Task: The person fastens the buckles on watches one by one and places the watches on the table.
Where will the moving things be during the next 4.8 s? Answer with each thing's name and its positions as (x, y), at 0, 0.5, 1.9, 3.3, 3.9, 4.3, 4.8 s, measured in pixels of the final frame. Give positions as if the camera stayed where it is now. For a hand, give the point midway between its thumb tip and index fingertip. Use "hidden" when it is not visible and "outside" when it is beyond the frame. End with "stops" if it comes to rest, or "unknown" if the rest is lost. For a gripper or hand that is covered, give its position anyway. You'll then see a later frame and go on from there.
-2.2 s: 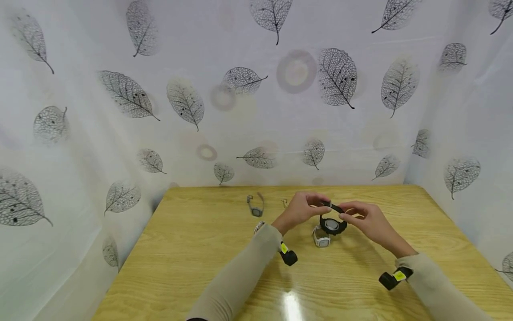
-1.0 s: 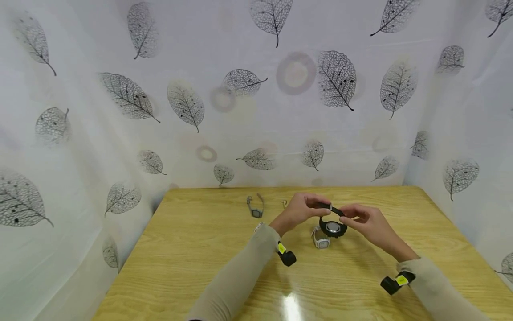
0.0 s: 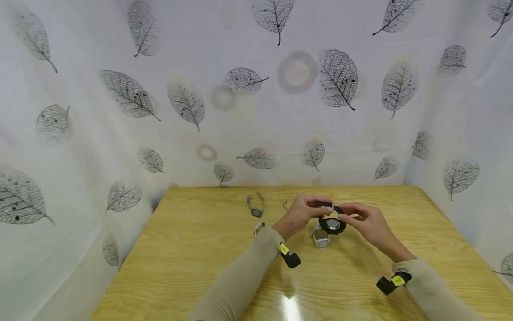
black sports watch: (333, 221) (331, 221) (329, 221) (325, 216) stops
right hand: (339, 212) (339, 212) (339, 212) (328, 196) (329, 197) (332, 194) (341, 192)

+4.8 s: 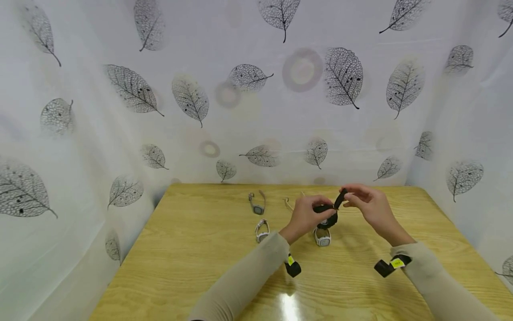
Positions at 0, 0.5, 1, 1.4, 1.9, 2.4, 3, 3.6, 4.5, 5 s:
left hand: (335, 209) (336, 209) (336, 210) (330, 209) (329, 211) (328, 210) (328, 211) (326, 208) (319, 211) (319, 211)
right hand: (344, 191) (342, 192) (340, 193) (336, 197) (331, 200) (332, 199) (329, 201) (335, 197) (338, 197) (334, 202)

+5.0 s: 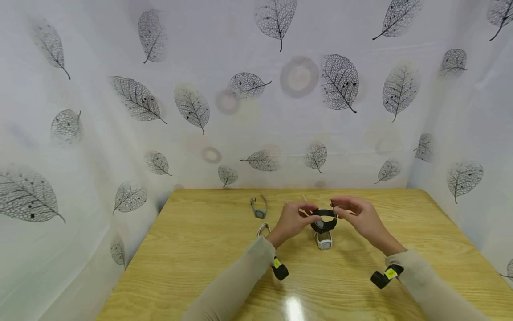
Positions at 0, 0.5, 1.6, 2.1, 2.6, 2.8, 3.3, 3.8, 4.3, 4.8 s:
black sports watch: (324, 221) (322, 223) (321, 225) (322, 225) (323, 224) (323, 222) (325, 220) (331, 216) (329, 212) (332, 205)
left hand: (319, 214) (320, 215) (320, 217) (319, 216) (323, 214) (321, 210) (321, 206) (326, 211) (323, 207) (326, 202)
right hand: (333, 205) (330, 210) (324, 217) (330, 217) (328, 213) (330, 211) (336, 211) (341, 207) (337, 209) (342, 202)

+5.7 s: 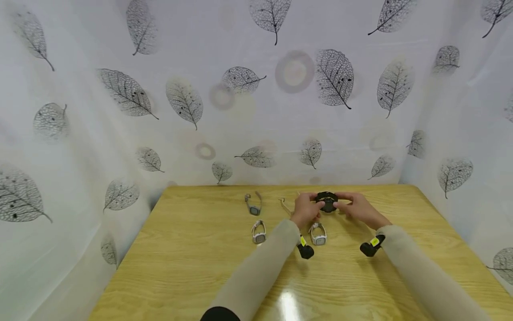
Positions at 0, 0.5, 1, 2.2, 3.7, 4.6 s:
left hand: (321, 198) (322, 200) (321, 200) (297, 194) (284, 197) (287, 201)
right hand: (334, 199) (334, 200) (335, 200) (335, 196) (299, 197) (298, 202)

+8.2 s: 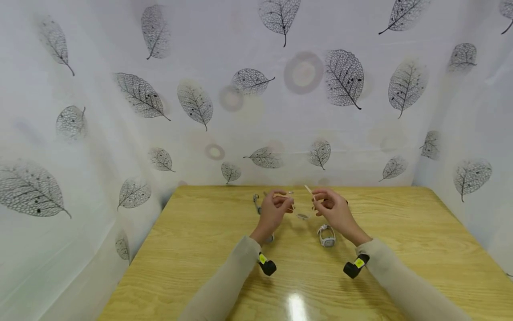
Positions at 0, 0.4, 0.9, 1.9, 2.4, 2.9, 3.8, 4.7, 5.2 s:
left hand: (290, 197) (293, 200) (292, 198) (300, 203) (300, 206) (302, 207) (298, 203) (301, 210) (301, 209)
right hand: (312, 198) (313, 198) (313, 202) (309, 207) (308, 209) (305, 210) (308, 213) stops

